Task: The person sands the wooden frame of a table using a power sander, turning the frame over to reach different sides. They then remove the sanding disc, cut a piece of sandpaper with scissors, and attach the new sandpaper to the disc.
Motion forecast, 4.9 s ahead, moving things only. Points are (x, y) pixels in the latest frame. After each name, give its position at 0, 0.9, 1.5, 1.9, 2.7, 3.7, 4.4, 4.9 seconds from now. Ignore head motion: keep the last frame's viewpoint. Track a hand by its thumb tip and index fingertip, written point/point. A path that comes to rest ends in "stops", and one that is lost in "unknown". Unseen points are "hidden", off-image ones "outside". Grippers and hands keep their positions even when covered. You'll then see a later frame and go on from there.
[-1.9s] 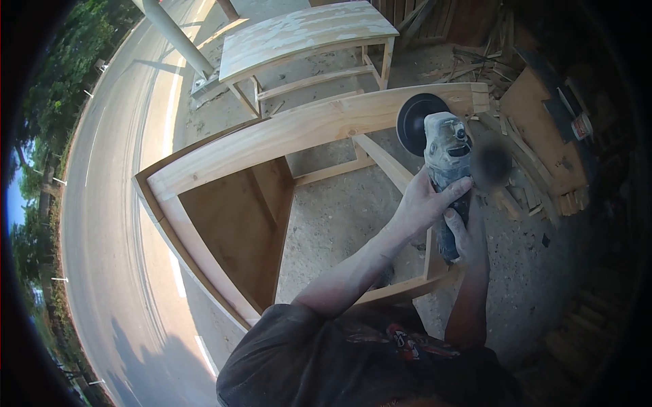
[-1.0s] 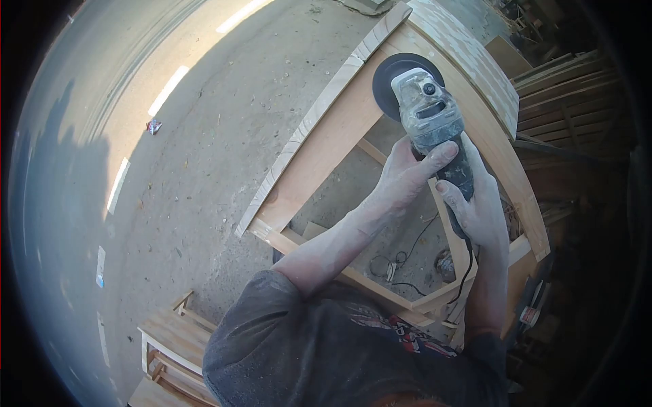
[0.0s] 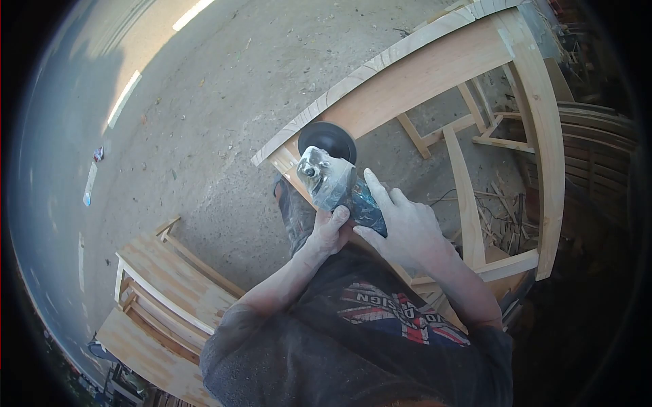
power sander (angle grinder): (338, 181) (535, 102) (498, 106) (550, 92) (446, 143) (345, 177) (345, 175) (401, 149)
left hand: (344, 210)/(350, 175) (557, 133)/(544, 119) (525, 136)/(517, 120) (569, 120)/(555, 111) (464, 176)/(462, 147) (360, 204)/(365, 170) (356, 200)/(365, 167) (417, 181)/(423, 149)
right hand: (366, 230)/(376, 171) (530, 157)/(545, 122) (511, 175)/(526, 121) (546, 152)/(557, 117) (458, 207)/(483, 146) (370, 225)/(387, 167) (369, 225)/(391, 165) (420, 209)/(447, 147)

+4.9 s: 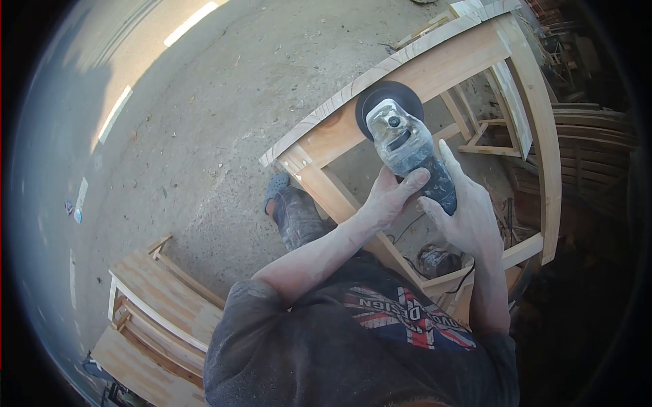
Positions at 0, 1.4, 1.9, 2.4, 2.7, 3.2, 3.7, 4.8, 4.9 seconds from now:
power sander (angle grinder): (405, 146) (366, 192) (414, 168) (493, 120) (506, 110) (559, 187) (561, 128) (534, 307) (533, 305)
wooden table frame: (433, 153) (433, 153) (433, 153) (433, 153) (433, 153) (433, 153) (420, 149) (429, 152) (433, 155)
left hand: (424, 172)/(424, 147) (390, 220)/(386, 191) (436, 200)/(428, 171) (513, 160)/(503, 140) (526, 148)/(516, 133) (519, 146)/(519, 127) (459, 37)/(445, 15) (460, 24)/(428, 10) (474, 33)/(443, 13)
right hand: (427, 201)/(447, 142) (397, 224)/(397, 177) (432, 207)/(444, 160) (491, 170)/(508, 131) (496, 162)/(514, 128) (547, 204)/(566, 187) (563, 137)/(569, 129) (539, 304)/(533, 301) (540, 303)/(534, 299)

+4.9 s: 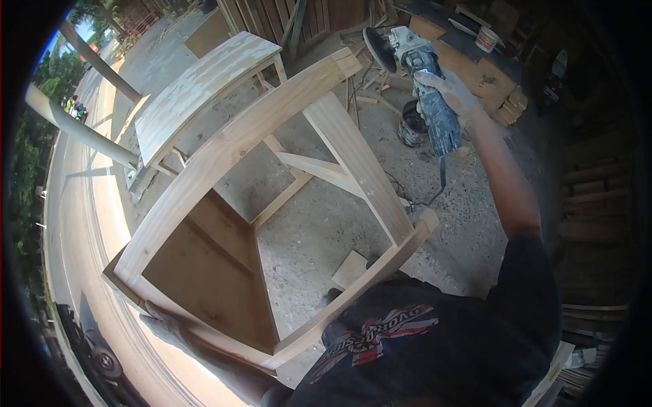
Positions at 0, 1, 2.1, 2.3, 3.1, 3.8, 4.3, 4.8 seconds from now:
power sander (angle grinder): (424, 79) (402, 102) (403, 105) (418, 127) (462, 248) (385, 334) (407, 284) (459, 215)
wooden table frame: (270, 219) (274, 220) (260, 225) (260, 224) (263, 252) (243, 210) (213, 187) (212, 161)
left hand: (146, 302)/(146, 309) (145, 304)/(140, 310) (143, 299)/(142, 311) (142, 297)/(141, 309) (138, 291)/(137, 298) (237, 296)/(222, 289) (165, 228)/(158, 221) (142, 189)/(138, 186)
right hand: (416, 73)/(416, 73) (393, 115)/(395, 93) (392, 122)/(404, 97) (417, 143)/(422, 110) (461, 253)/(478, 230) (387, 328)/(406, 307) (428, 269)/(404, 267) (471, 225)/(457, 211)

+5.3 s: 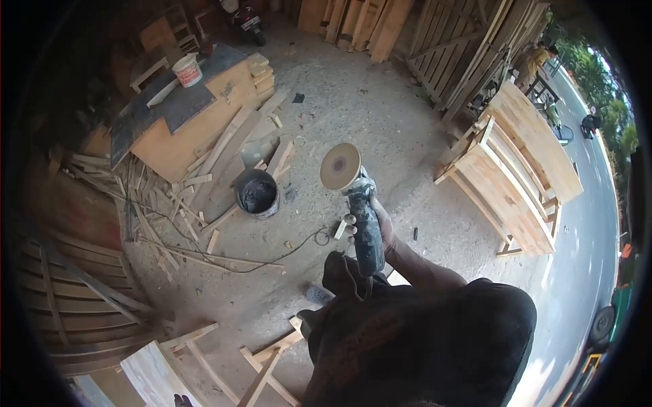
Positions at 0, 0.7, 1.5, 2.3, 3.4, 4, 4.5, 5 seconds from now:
power sander (angle grinder): (360, 207) (327, 82) (333, 30) (268, 21) (229, 54) (229, 54) (224, 55) (216, 53)
round sanding disc pad: hidden hidden (193, 59) (193, 59) (193, 59) (189, 62) (214, 31) (222, 34)
square piece of sandpaper: hidden hidden (191, 57) (191, 57) (191, 57) (184, 69) (214, 29) (221, 33)
left hand: (180, 405)/(176, 399) (337, 124)/(333, 124) (299, 52)/(294, 55) (313, 87)/(320, 90) (306, 54)/(313, 59) (264, 40)/(267, 45) (224, 51)/(224, 59) (219, 50)/(220, 54)
right hand: (375, 194)/(350, 203) (335, 83)/(316, 92) (336, 42)/(336, 39) (276, 25)/(269, 21) (210, 42)/(207, 43) (189, 64)/(188, 65) (218, 30)/(216, 31) (225, 31)/(223, 33)

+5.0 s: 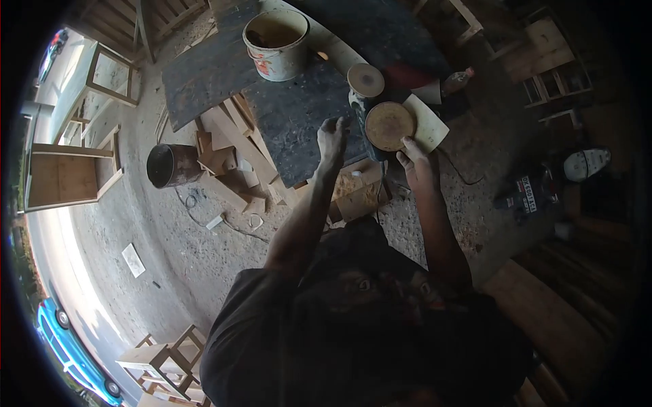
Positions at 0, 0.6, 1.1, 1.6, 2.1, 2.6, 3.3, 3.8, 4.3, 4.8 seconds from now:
round sanding disc pad: (389, 126) (293, 150) (290, 145) hidden hidden hidden (279, 165) (298, 220) (311, 242) (351, 241)
square piece of sandpaper: (423, 124) (382, 162) (298, 180) (300, 151) (298, 149) (289, 148) (275, 151) (297, 217) (308, 240) (344, 242)
left hand: (345, 118)/(344, 120) (283, 147)/(284, 146) (280, 175)/(284, 170) (285, 142)/(278, 135) (284, 143)/(277, 133) (270, 140)/(259, 136) (262, 166)/(271, 157) (288, 206)/(292, 208) (307, 217)/(311, 217) (337, 230)/(343, 233)
right hand: (407, 138)/(411, 131) (385, 170)/(385, 169) (310, 183)/(311, 167) (313, 141)/(322, 134) (310, 140)/(321, 134) (281, 148)/(294, 122) (271, 159)/(277, 153) (306, 207)/(312, 205) (325, 226)/(325, 220) (370, 228)/(361, 234)

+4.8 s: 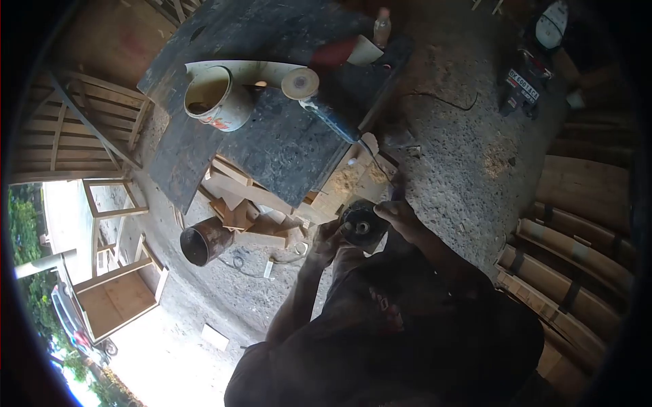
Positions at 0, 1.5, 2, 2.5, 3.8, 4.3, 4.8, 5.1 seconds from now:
round sanding disc pad: (363, 225) (320, 204) (278, 190) (277, 198) (299, 197) (301, 200) (290, 200) (287, 200)
square piece of sandpaper: (364, 228) (319, 208) (281, 190) (281, 197) (302, 194) (304, 199) (290, 203) (288, 203)
scissors: hidden hidden (337, 210) (327, 209) (337, 184) (341, 181) (340, 191) (339, 194)
left hand: (346, 222)/(356, 221) (321, 214)/(313, 207) (273, 203)/(280, 182) (273, 205)/(273, 190) (295, 204)/(296, 190) (299, 206)/(301, 191) (299, 202)/(287, 197) (292, 205)/(284, 197)
right hand: (377, 203)/(374, 213) (369, 106)/(362, 100) (343, 224)/(327, 211) (334, 224)/(323, 215) (347, 204)/(340, 198) (349, 195)/(345, 193) (349, 207)/(344, 206) (347, 204)/(344, 206)

